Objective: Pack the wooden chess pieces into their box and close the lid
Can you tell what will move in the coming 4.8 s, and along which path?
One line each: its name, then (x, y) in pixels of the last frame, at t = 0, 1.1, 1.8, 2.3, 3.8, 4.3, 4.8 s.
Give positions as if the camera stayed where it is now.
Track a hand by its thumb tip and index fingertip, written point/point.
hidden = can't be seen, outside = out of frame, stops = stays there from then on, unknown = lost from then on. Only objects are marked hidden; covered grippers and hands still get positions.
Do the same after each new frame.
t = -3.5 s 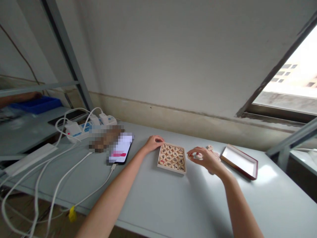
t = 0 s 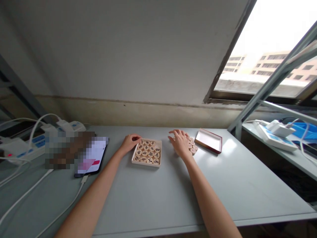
round wooden chess piece: (157, 155) (157, 155) (156, 156) (170, 147) hidden hidden hidden
round wooden chess piece: (156, 161) (156, 161) (156, 161) (156, 161) (169, 152) hidden hidden
right hand: (169, 136)/(169, 133) (171, 143)/(171, 141) (155, 154)/(157, 152) (170, 147)/(171, 144) (169, 153)/(169, 149) (155, 148)/(151, 145) (154, 149)/(153, 145)

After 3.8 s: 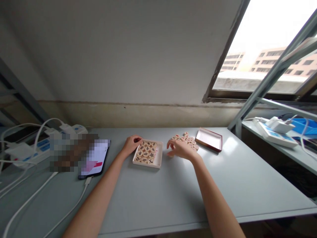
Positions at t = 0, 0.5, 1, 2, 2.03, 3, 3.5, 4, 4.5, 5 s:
round wooden chess piece: (153, 145) (153, 145) (153, 147) (161, 136) (160, 136) hidden hidden hidden hidden hidden
round wooden chess piece: (152, 150) (152, 150) (152, 150) (152, 150) (152, 150) (152, 152) (169, 143) hidden hidden hidden
round wooden chess piece: (151, 155) (151, 155) (151, 155) (151, 155) (151, 155) (151, 155) (151, 155) (151, 158) (170, 147) hidden
right hand: (170, 153)/(169, 149) (156, 148)/(152, 146) (155, 149)/(154, 146) (162, 136)/(158, 135) (162, 136)/(159, 136) (155, 152)/(153, 149) (169, 143)/(167, 141) (156, 160)/(151, 157) (173, 148)/(170, 145) (157, 166)/(151, 163)

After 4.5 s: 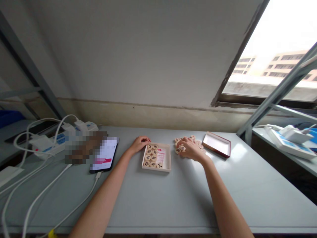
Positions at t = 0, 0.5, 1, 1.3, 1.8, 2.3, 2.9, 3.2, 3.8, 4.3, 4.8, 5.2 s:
shallow cream chess box: (157, 157) (157, 157) (161, 155) (160, 155) (153, 163) stops
round wooden chess piece: (159, 165) (160, 164) (176, 151) (178, 153) hidden hidden hidden hidden hidden hidden hidden hidden
round wooden chess piece: (155, 147) (155, 147) (155, 147) (155, 147) (153, 151) (162, 144) hidden hidden hidden hidden hidden hidden
round wooden chess piece: (155, 153) (155, 153) (155, 153) (155, 153) (155, 153) (155, 153) (155, 153) (147, 158) (171, 146) hidden hidden hidden
round wooden chess piece: (154, 159) (154, 159) (154, 159) (154, 159) (154, 159) (154, 159) (154, 159) (154, 159) (154, 159) (154, 159) (149, 163) (174, 152)
right hand: (180, 150)/(177, 147) (164, 167)/(158, 163) (178, 155)/(176, 150) (181, 157)/(178, 151) (160, 152)/(156, 148) (164, 146)/(164, 143) (171, 145)/(167, 142) (152, 161)/(149, 157) (173, 148)/(171, 145) (160, 159)/(155, 154) (152, 164)/(151, 159) (175, 154)/(174, 150)

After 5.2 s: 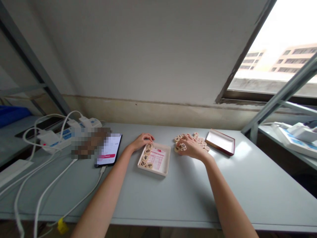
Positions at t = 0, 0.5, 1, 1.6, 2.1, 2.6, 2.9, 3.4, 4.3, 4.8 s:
shallow cream chess box: (155, 159) (153, 159) (153, 161) (154, 161) (154, 162) (154, 162) (154, 162) (153, 160) (153, 159) (150, 165)
round wooden chess piece: (149, 165) (149, 165) (149, 166) (176, 150) hidden hidden hidden hidden hidden hidden
round wooden chess piece: (149, 147) (149, 147) (149, 147) (149, 147) (152, 149) (172, 141) (172, 142) hidden hidden hidden
round wooden chess piece: (147, 152) (147, 152) (147, 152) (147, 152) (147, 152) (147, 152) (147, 152) (147, 150) (173, 142) hidden
right hand: (178, 150)/(176, 147) (163, 158)/(158, 153) (155, 166)/(149, 163) (174, 154)/(168, 149) (155, 150)/(154, 146) (172, 142)/(170, 139) (168, 143)/(164, 139) (147, 155)/(146, 150) (171, 146)/(167, 141) (149, 163)/(148, 157)

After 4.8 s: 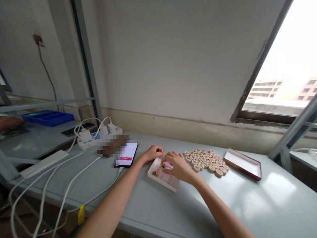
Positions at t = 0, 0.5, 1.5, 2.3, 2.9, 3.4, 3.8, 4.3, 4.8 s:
shallow cream chess box: (164, 175) (165, 169) (161, 167) (161, 169) (165, 170) stops
folded red-printed chessboard sheet: (165, 175) (165, 175) (165, 175) (165, 172) (199, 189) (196, 205) (166, 170) stops
round wooden chess piece: (163, 165) (191, 164) hidden hidden hidden hidden hidden hidden hidden
round wooden chess piece: (155, 173) (155, 173) (192, 167) hidden hidden hidden hidden hidden hidden
left hand: (161, 154)/(163, 156) (159, 153)/(161, 154) (158, 152)/(159, 154) (159, 153)/(161, 154) (161, 149)/(162, 151) (162, 147)/(162, 150) unknown
right hand: (165, 169)/(163, 163) (195, 165)/(190, 163) (194, 173)/(190, 168) (169, 170)/(167, 168) (201, 183)/(198, 173) (195, 196)/(200, 197) (167, 167)/(166, 163) (185, 159)/(184, 155) (191, 173)/(190, 170)

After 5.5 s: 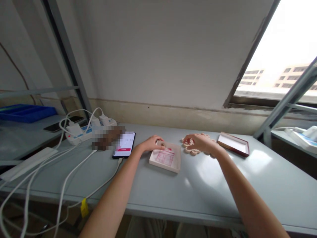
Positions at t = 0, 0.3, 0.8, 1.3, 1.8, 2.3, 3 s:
round wooden chess piece: hidden (188, 148) (172, 146) (167, 150) stops
round wooden chess piece: hidden hidden hidden (194, 152) (193, 151) (173, 150) (172, 150)
right hand: (186, 147)/(184, 145) (190, 152)/(187, 148) (174, 147)/(173, 144) (191, 149)/(189, 145) (195, 154)/(193, 152) (174, 150)/(172, 149) (190, 147)/(189, 143)

